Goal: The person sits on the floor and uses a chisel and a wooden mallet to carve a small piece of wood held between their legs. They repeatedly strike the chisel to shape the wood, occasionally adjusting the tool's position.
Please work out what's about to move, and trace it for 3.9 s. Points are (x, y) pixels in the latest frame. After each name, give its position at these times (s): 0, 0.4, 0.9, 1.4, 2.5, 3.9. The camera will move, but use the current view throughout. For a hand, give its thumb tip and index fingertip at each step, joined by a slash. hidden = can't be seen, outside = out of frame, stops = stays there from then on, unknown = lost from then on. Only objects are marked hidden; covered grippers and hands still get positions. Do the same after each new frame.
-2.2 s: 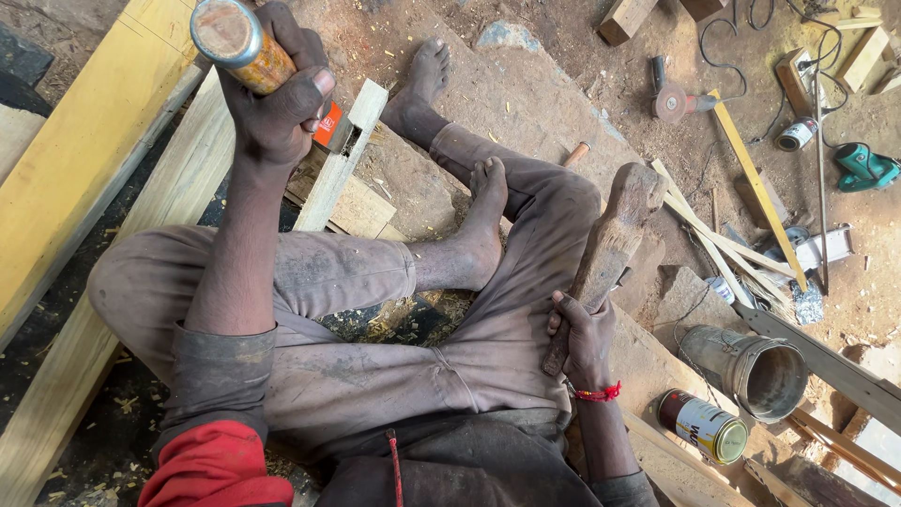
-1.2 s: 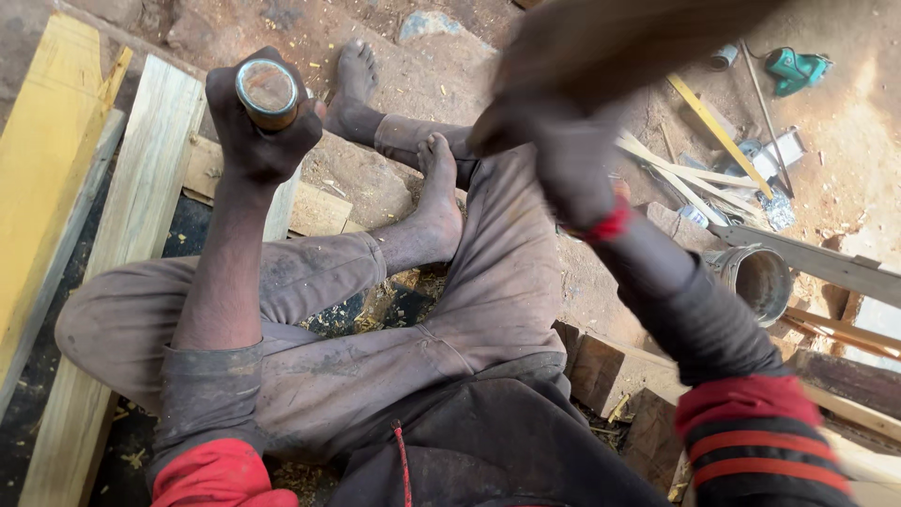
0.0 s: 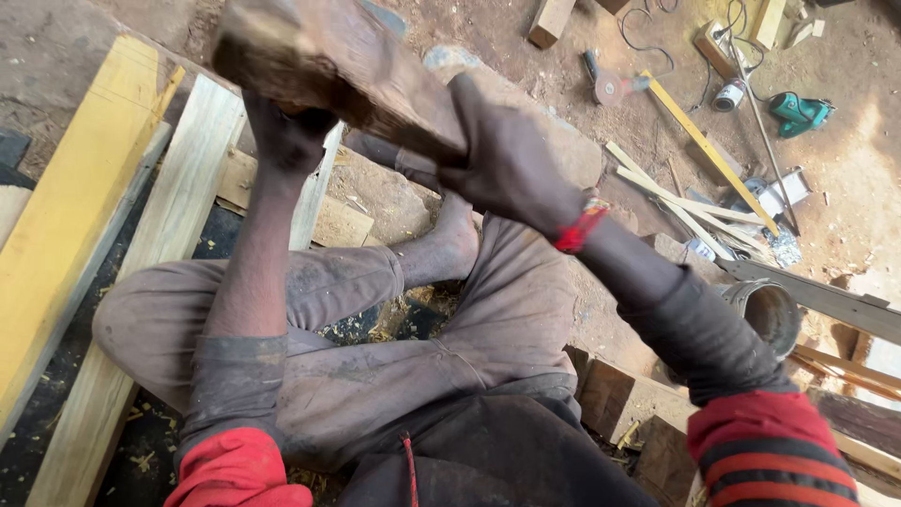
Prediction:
wide chisel with yellow handle and orange blade: (289, 110) (314, 141) (245, 109) (261, 107) (294, 113) (294, 94)
wooden mallet: (352, 77) (496, 138) (585, 178) (593, 171) (367, 72) (470, 65)
left hand: (338, 92)/(313, 73) (346, 132)/(326, 124) (282, 87)/(244, 82) (306, 93)/(265, 88) (338, 99)/(314, 94) (337, 87)/(318, 88)
right hand: (432, 153)/(453, 101) (478, 228)/(501, 179) (527, 251)/(549, 236) (526, 244)/(546, 235) (462, 136)/(479, 105) (474, 143)/(501, 91)

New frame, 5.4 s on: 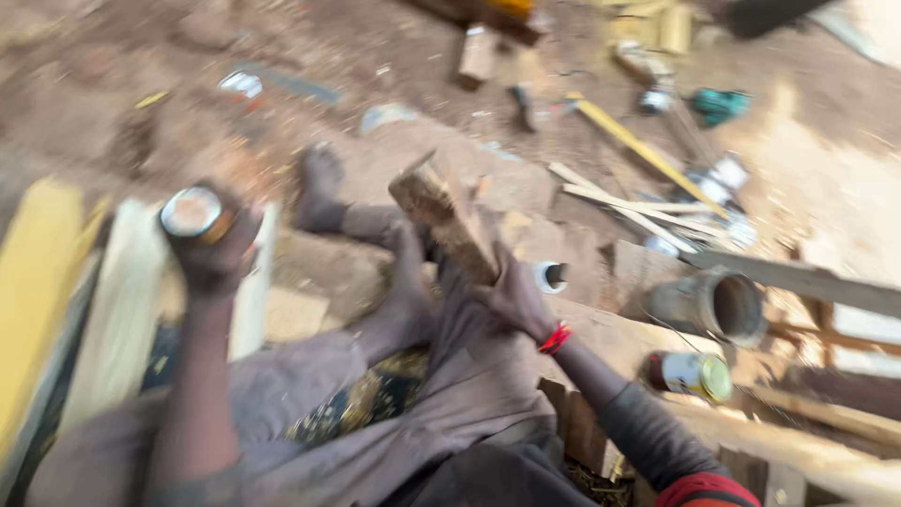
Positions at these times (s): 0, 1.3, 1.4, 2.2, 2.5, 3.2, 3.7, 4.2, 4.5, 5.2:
wide chisel with yellow handle and orange blade: (214, 230) (239, 322) (249, 335) (248, 302) (264, 234) (183, 322) (280, 201) (232, 224) (223, 237) (215, 239)
wooden mallet: (448, 225) (477, 236) (477, 238) (496, 234) (498, 236) (514, 223) stops
left hand: (258, 215)/(248, 216) (408, 222)/(466, 230) (390, 224)/(429, 222) (261, 291)/(264, 301) (292, 195)/(281, 221) (160, 298)/(152, 315) (311, 203)/(259, 174) (268, 201)/(252, 195) (259, 211)/(238, 217) (245, 214)/(227, 222)
right hand: (473, 287)/(495, 246) (464, 280)/(472, 250) (468, 282)/(472, 255) (480, 272)/(484, 256) (481, 272)/(484, 267) (495, 260)/(501, 248) (499, 261)/(508, 249) stops

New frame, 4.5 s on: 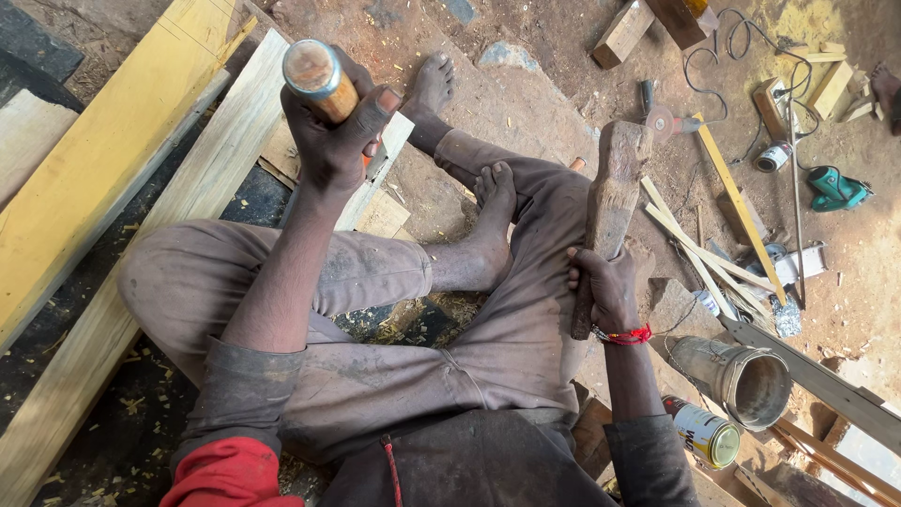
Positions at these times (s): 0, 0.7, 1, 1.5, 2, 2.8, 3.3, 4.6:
wide chisel with yellow handle and orange blade: (342, 113) (334, 112) (339, 112) (351, 118) (358, 128) (367, 119) (270, 102) (400, 137)
wooden mallet: (610, 220) (610, 220) (610, 220) (787, 204) (466, 69) (879, 160) (813, 99) (479, 97)
left hand: (390, 99)/(363, 96) (375, 96)/(350, 98) (380, 91)/(362, 96) (414, 103)/(400, 91) (428, 111)/(409, 96) (442, 110)/(427, 93) (313, 70)/(302, 73) (452, 124)/(435, 97)
right hand: (572, 251)/(582, 246) (573, 251)/(581, 248) (572, 251)/(581, 248) (691, 211)/(703, 205) (543, 193)/(573, 126) (737, 179)/(720, 187) (624, 191)/(663, 189) (555, 208)/(590, 147)

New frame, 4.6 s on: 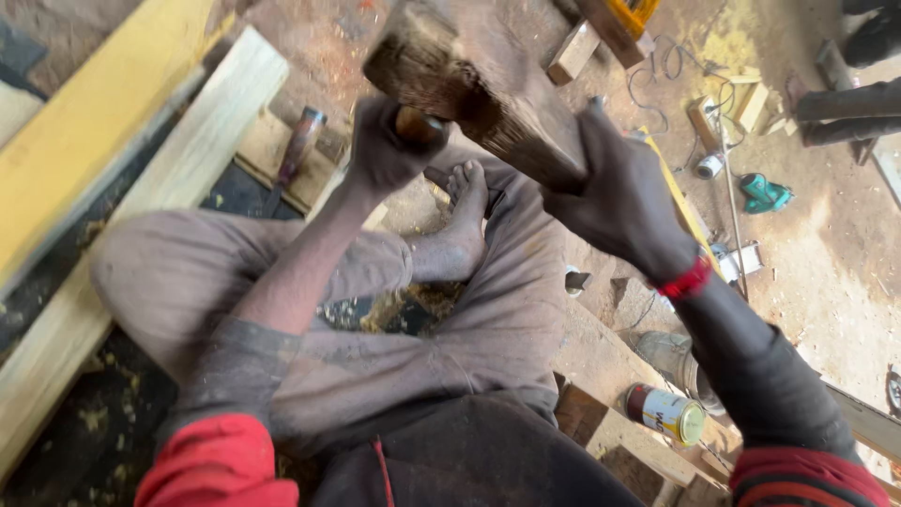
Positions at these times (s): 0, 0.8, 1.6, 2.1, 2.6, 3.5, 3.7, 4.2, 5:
wide chisel with yellow handle and orange blade: (412, 130) (386, 117) (212, 112) (203, 106) stops
wooden mallet: (479, 99) (540, 211) (560, 210) stops
narrow chisel with dark handle: (291, 162) (291, 162) (291, 162) (327, 74) (372, 101) (378, 109) (382, 91) (375, 105) (377, 105)
left hand: (449, 127)/(435, 102) (411, 127)/(400, 122) (250, 83)/(240, 35) (338, 89)/(313, 54) (408, 101)/(385, 97) (420, 115)/(394, 119) (413, 106)/(393, 111) (415, 113)/(389, 122) (414, 114)/(391, 120)
right hand: (546, 196)/(575, 142) (525, 272)/(550, 248) (539, 263)/(555, 254) stops

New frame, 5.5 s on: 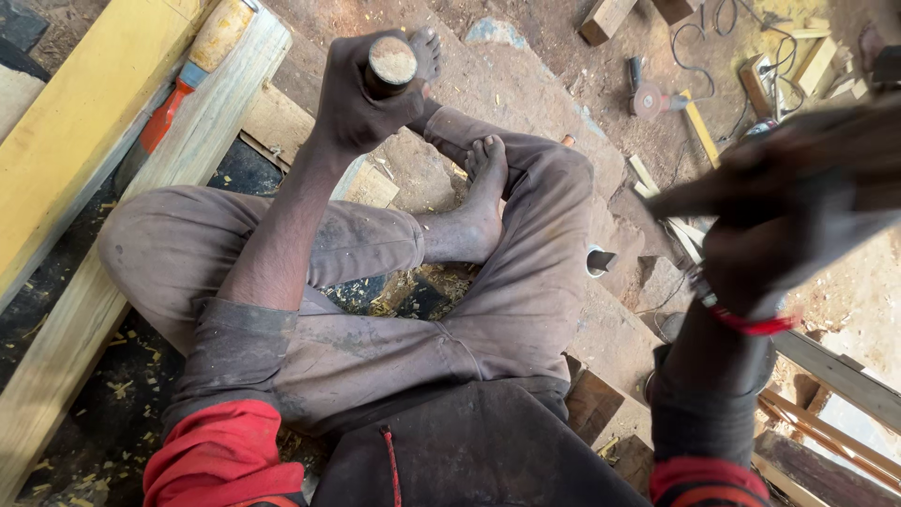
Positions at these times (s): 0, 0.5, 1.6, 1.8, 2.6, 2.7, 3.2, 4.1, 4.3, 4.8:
wooden mallet: (802, 169) (617, 75) (454, 62) (864, 83) (585, 165) (588, 160) (593, 154) (644, 150) (831, 116) (555, 35)
narrow chisel with dark handle: (386, 76) (378, 71) (359, 99) (361, 97) (429, 41) (355, 107) (328, 87) stops
left hand: (422, 86)/(402, 84) (410, 81)/(403, 74) (398, 108)/(386, 102) (402, 110)/(380, 110) (457, 56)/(447, 66) (373, 87)/(373, 77) (375, 82)/(349, 88) (378, 74)/(353, 85) (388, 75)/(361, 93) (376, 85)/(354, 92)
right hand: (684, 184)/(697, 179) (567, 156)/(602, 111) (520, 194)/(546, 130) (605, 150)/(612, 121) (557, 224)/(581, 207) (558, 222)/(582, 202) (561, 213)/(580, 204) (586, 208)/(602, 204) (672, 158)/(663, 152) (518, 155)/(566, 78)

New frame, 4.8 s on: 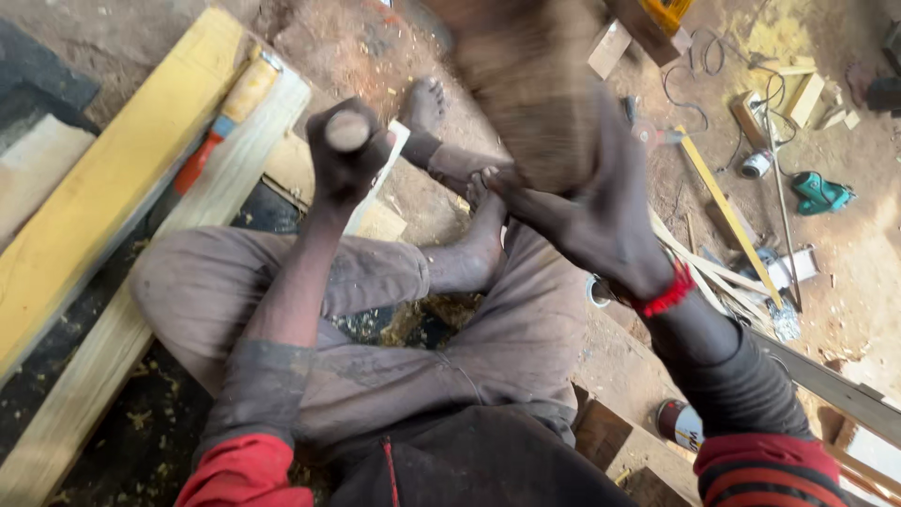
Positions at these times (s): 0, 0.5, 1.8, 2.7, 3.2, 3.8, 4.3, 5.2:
wooden mallet: (528, 92) (768, 114) (568, 227) (583, 200) (587, 200) (541, 219) (575, 168) (609, 251)
narrow chisel with dark handle: (349, 141) (346, 133) (334, 150) (457, 209) (453, 211) (441, 207) (430, 191) (369, 157)
left hand: (386, 137)/(367, 144) (380, 121)/(362, 128) (391, 116)/(373, 119) (510, 220)/(498, 215) (515, 225)/(495, 216) (494, 207)/(471, 203) (464, 194)/(447, 185) (403, 145)/(385, 144)
right hand: (505, 189)/(541, 125) (618, 155)/(653, 125) (552, 275)/(573, 254) (556, 252)/(573, 244) (558, 256)/(574, 246) (553, 282)/(574, 248) (548, 267)/(566, 233) (573, 299)/(594, 286)

